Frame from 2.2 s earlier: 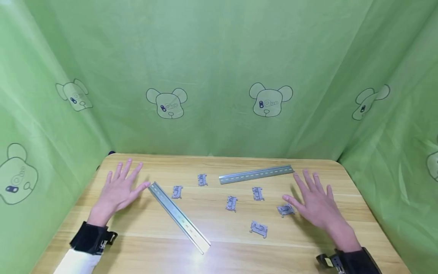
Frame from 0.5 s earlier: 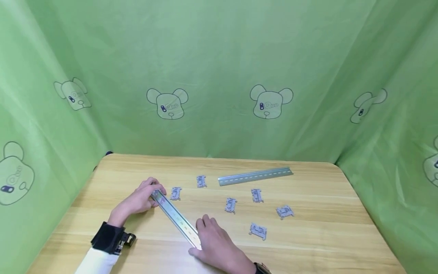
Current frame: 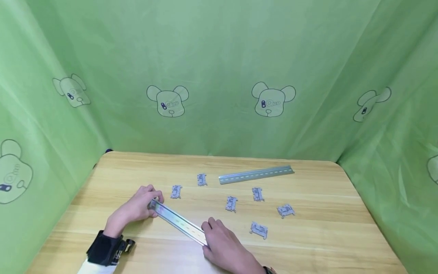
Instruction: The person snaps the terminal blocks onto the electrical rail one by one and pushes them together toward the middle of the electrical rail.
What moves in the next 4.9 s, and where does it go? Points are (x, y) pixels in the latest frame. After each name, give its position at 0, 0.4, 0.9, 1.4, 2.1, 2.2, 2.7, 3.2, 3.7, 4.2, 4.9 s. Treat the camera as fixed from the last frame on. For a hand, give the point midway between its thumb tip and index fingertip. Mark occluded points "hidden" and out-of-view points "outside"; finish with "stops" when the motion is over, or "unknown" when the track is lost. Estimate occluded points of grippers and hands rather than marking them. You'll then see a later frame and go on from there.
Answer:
shiny slotted metal rail: (183, 225) (193, 230) (205, 236) (215, 234) (218, 225) stops
gray terminal block: (259, 229) (259, 229) (259, 229) (259, 229) (259, 229) (259, 229) (259, 229) (259, 229) hidden hidden (270, 210)
left hand: (171, 208) (176, 217) (186, 227) (194, 228) (197, 222) stops
right hand: (214, 237) (226, 239) (239, 240) (248, 235) (254, 225) (254, 225) (257, 222) (270, 214) (267, 208) (268, 209) (277, 209)

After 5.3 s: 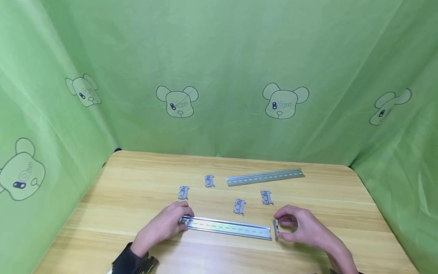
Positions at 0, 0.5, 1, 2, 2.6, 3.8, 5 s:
gray terminal block: (276, 228) (273, 230) (266, 231) (236, 226) (222, 225) (211, 224) (211, 223)
right hand: (286, 226) (281, 229) (275, 229) (245, 224) (231, 222) (220, 221) (295, 195)

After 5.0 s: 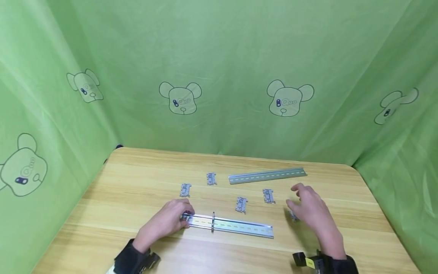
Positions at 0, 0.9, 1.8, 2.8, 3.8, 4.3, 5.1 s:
gray terminal block: (295, 215) (296, 211) (280, 216) (274, 229) (259, 228) (244, 225) (227, 224)
right hand: (298, 194) (303, 214) (287, 216) (286, 229) (269, 227) (254, 224) (238, 223)

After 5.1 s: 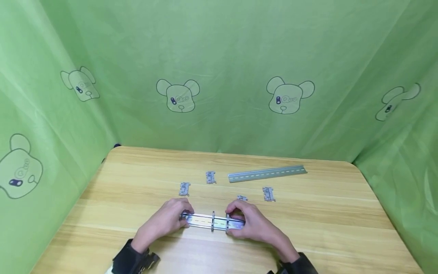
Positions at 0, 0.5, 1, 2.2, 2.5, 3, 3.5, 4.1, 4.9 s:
gray terminal block: (227, 223) (221, 222) stops
gray terminal block: (268, 194) (268, 194) (268, 194) (268, 194) (268, 195) (268, 196) (277, 209) (278, 228) (274, 228)
right hand: (238, 222) (231, 221) (228, 220) (274, 190) (274, 192) (275, 193) (284, 207) (288, 228) (284, 229)

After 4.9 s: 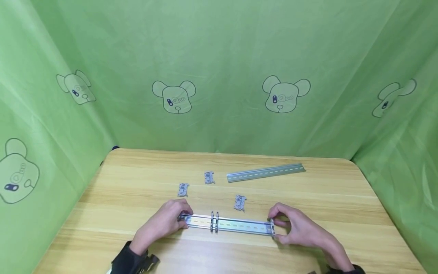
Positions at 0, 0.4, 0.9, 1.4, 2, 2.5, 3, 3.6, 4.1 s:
gray terminal block: (272, 228) (263, 226) (253, 226) (240, 224) (227, 223) (222, 223) (219, 222) (215, 221) (215, 220)
right hand: (282, 228) (273, 226) (263, 225) (249, 222) (237, 222) (231, 221) (228, 220) (223, 219) (220, 220)

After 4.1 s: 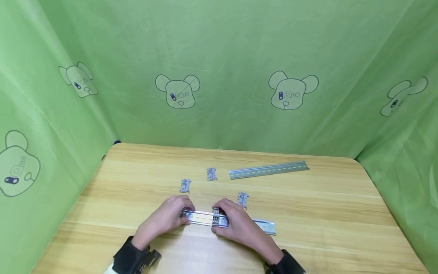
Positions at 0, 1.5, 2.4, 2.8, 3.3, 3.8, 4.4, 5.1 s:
shiny slotted metal rail: (227, 221) (228, 222) (227, 219) (226, 214) (224, 207) (223, 202) stops
gray terminal block: (214, 218) (219, 218) (219, 216) (218, 212) (216, 204) (217, 200) stops
gray terminal block: (216, 218) (221, 218) (221, 216) (220, 212) (218, 204) (219, 200) stops
gray terminal block: (218, 218) (223, 218) (223, 216) (222, 212) (220, 204) stops
left hand: (203, 216) (204, 216) (204, 213) (203, 209) (201, 202) (202, 197) (226, 170) (252, 173)
right hand: (222, 217) (227, 218) (261, 221) (264, 216) (263, 211) (265, 205) (289, 169) (299, 170)

